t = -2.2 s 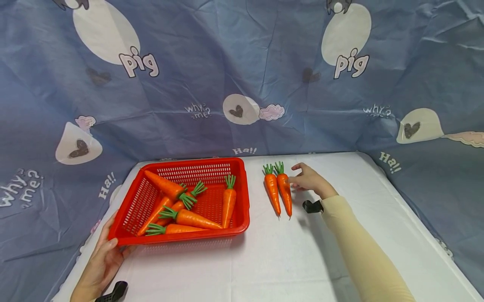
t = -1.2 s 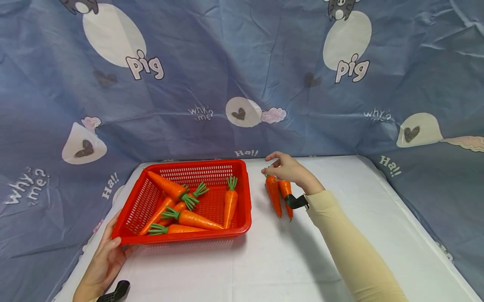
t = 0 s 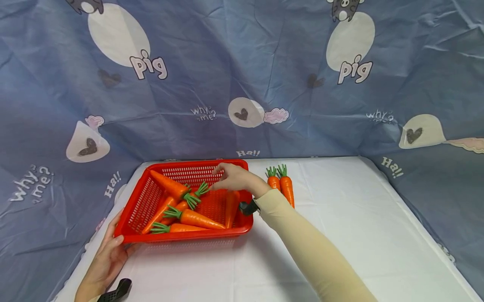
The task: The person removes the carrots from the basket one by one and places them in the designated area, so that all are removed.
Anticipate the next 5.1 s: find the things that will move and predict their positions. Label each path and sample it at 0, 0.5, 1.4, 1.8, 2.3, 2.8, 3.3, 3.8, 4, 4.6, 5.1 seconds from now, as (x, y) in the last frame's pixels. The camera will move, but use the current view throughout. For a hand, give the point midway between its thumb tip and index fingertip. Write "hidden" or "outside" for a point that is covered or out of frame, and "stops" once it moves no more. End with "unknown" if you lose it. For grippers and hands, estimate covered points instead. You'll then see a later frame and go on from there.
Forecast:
right hand: (207, 182) (197, 194) (194, 207) (196, 211) (196, 220) (196, 222) (196, 222) (195, 222) (195, 221) (194, 220) (192, 217)

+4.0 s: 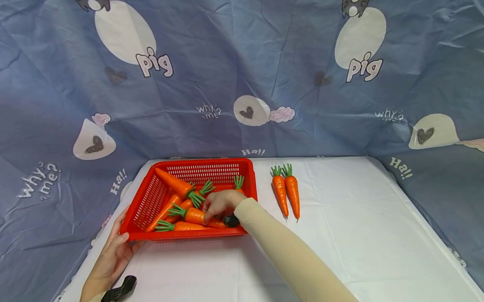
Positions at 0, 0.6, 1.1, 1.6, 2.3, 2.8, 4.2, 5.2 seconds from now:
orange toy carrot with green top: (199, 216) (198, 216) (197, 213) (200, 207) (208, 200) (218, 193) (243, 181) (278, 170)
right hand: (199, 220) (199, 219) (196, 215) (198, 210) (206, 202) (214, 197) (239, 184) (274, 169)

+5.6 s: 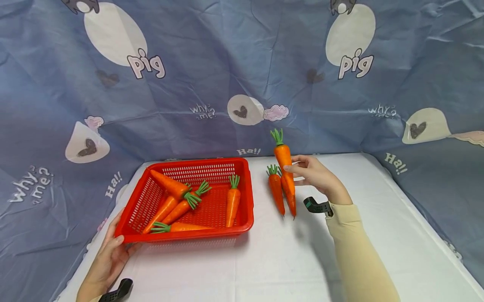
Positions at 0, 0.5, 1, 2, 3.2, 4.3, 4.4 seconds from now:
orange toy carrot with green top: (286, 168) (294, 170) (300, 179) (298, 188) (297, 189) (291, 190) (291, 190)
right hand: (281, 166) (291, 171) (297, 180) (297, 192) (295, 191) (297, 181) (294, 179)

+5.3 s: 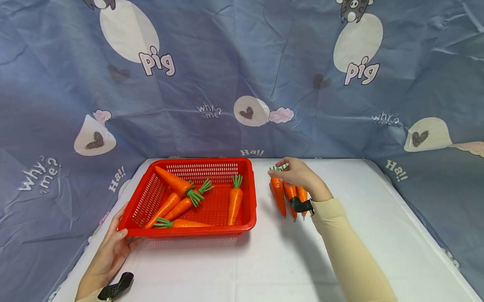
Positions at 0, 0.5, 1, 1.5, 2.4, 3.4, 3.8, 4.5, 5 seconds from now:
orange toy carrot with green top: (235, 200) (235, 200) (235, 200) (235, 200) (235, 200) (235, 200) (235, 200) (227, 202) (224, 200)
right hand: (267, 171) (249, 172) (238, 172) (224, 175) (216, 179) (215, 182) (216, 184) (223, 185) (221, 184)

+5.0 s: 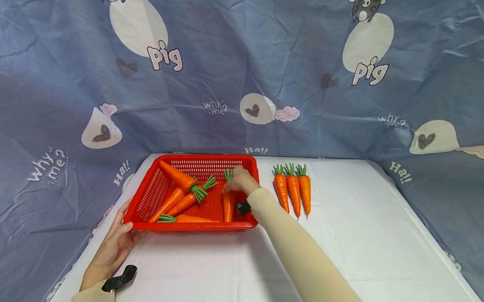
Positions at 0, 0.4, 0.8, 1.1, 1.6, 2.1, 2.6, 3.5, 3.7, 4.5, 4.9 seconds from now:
orange toy carrot with green top: (228, 197) (227, 197) (225, 196) (224, 195) (223, 193) (226, 189) (233, 183) (247, 176) (250, 176) (274, 174) (286, 176)
right hand: (225, 181) (222, 186) (221, 188) (220, 188) (216, 186) (218, 179) (225, 173) (238, 166) (242, 165) (266, 163) (279, 164)

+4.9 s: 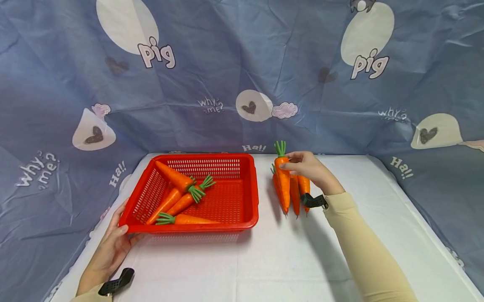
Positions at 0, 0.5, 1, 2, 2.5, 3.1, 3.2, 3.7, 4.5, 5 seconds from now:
orange toy carrot with green top: (284, 174) (293, 178) (303, 179) (322, 184) (319, 188) stops
right hand: (276, 162) (286, 167) (296, 169) (315, 175) (314, 179) (310, 180) (310, 180) (311, 180) (316, 173) (307, 161)

